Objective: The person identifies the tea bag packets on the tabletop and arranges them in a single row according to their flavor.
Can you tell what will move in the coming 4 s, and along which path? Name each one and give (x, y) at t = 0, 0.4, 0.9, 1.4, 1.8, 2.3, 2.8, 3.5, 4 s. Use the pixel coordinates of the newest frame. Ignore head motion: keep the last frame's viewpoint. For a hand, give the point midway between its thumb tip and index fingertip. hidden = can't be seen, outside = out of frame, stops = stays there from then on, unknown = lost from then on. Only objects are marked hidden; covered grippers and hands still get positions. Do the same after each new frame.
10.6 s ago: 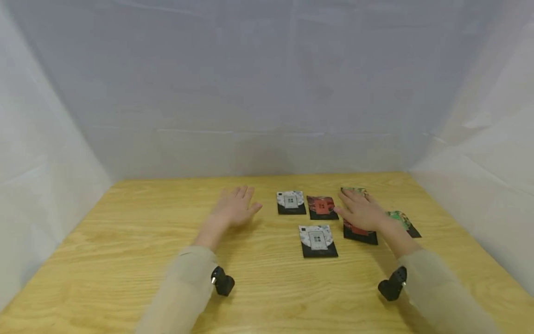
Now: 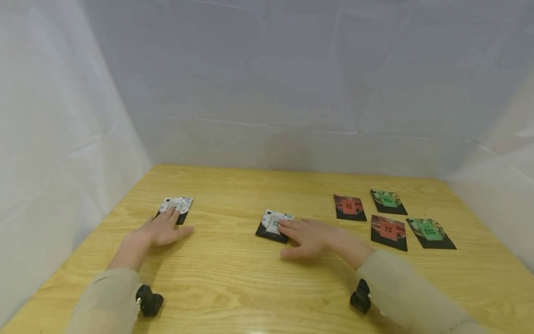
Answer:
white tea bag packet: (275, 225) (260, 222) (242, 220) (228, 217) (219, 217) (216, 215) stops
right hand: (271, 237) (255, 232) (236, 229) (220, 225) (210, 225) (207, 224) (208, 223) (233, 208) unknown

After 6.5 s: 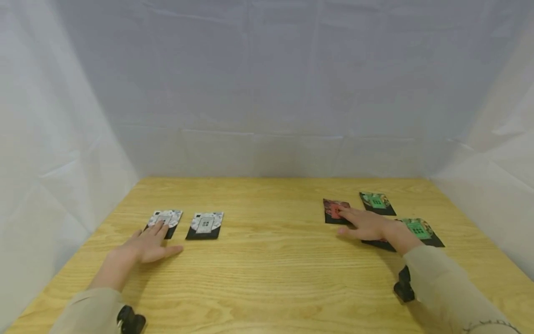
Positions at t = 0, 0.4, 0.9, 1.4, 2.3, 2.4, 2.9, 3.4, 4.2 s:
red tea bag packet: (338, 212) (332, 215) (323, 219) (307, 223) (274, 227) (272, 227) (260, 226) hidden hidden
right hand: (328, 219) (323, 223) (315, 228) (301, 233) (268, 237) unknown

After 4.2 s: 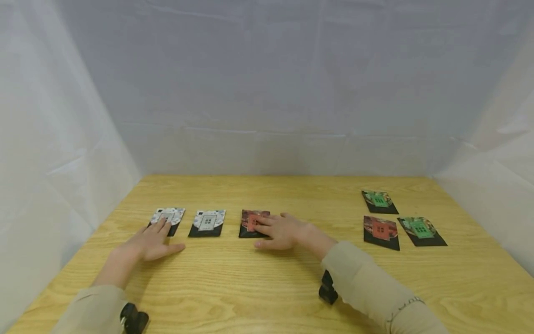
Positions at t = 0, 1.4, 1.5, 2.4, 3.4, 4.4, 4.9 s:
red tea bag packet: (381, 232) (381, 232) (381, 232) (381, 232) (379, 232) (367, 230) (355, 230)

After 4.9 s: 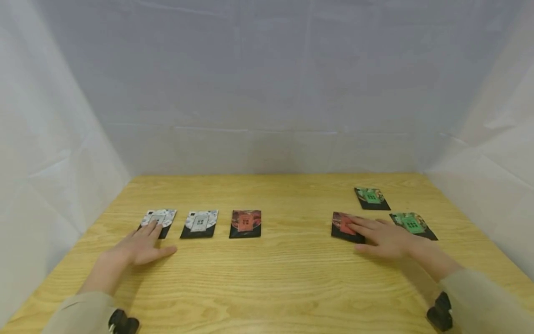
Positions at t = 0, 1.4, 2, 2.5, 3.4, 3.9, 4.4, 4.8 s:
red tea bag packet: (349, 227) (313, 225) (299, 224) (293, 223) stops
right hand: (342, 232) (306, 230) (293, 229) (286, 228) (309, 212) (342, 200) (351, 198) (353, 203)

